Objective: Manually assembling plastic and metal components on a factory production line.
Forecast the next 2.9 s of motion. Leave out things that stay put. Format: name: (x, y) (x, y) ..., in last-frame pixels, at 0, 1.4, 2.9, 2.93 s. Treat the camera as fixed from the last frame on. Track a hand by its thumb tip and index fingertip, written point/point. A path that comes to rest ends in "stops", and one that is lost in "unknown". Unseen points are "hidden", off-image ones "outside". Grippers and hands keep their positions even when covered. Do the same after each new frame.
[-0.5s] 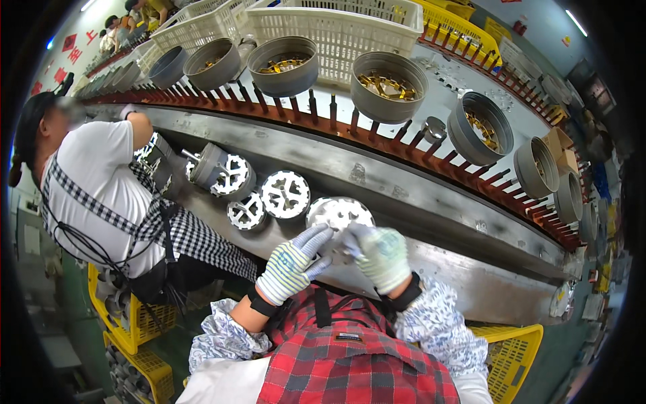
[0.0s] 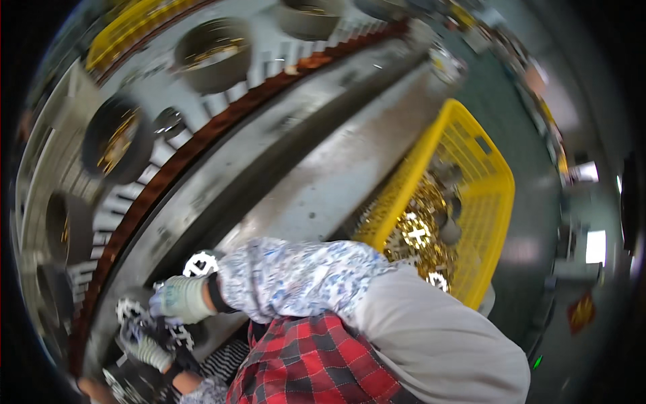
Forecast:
grey plastic ring: hidden (446, 233) (361, 135) (361, 135)
left hand: (134, 325)/(127, 323) (218, 207)/(189, 199) (282, 164)/(268, 154) (289, 146)/(274, 139)
right hand: (172, 319)/(160, 312) (451, 236)/(454, 233) (372, 136)/(368, 130) (382, 128)/(379, 122)

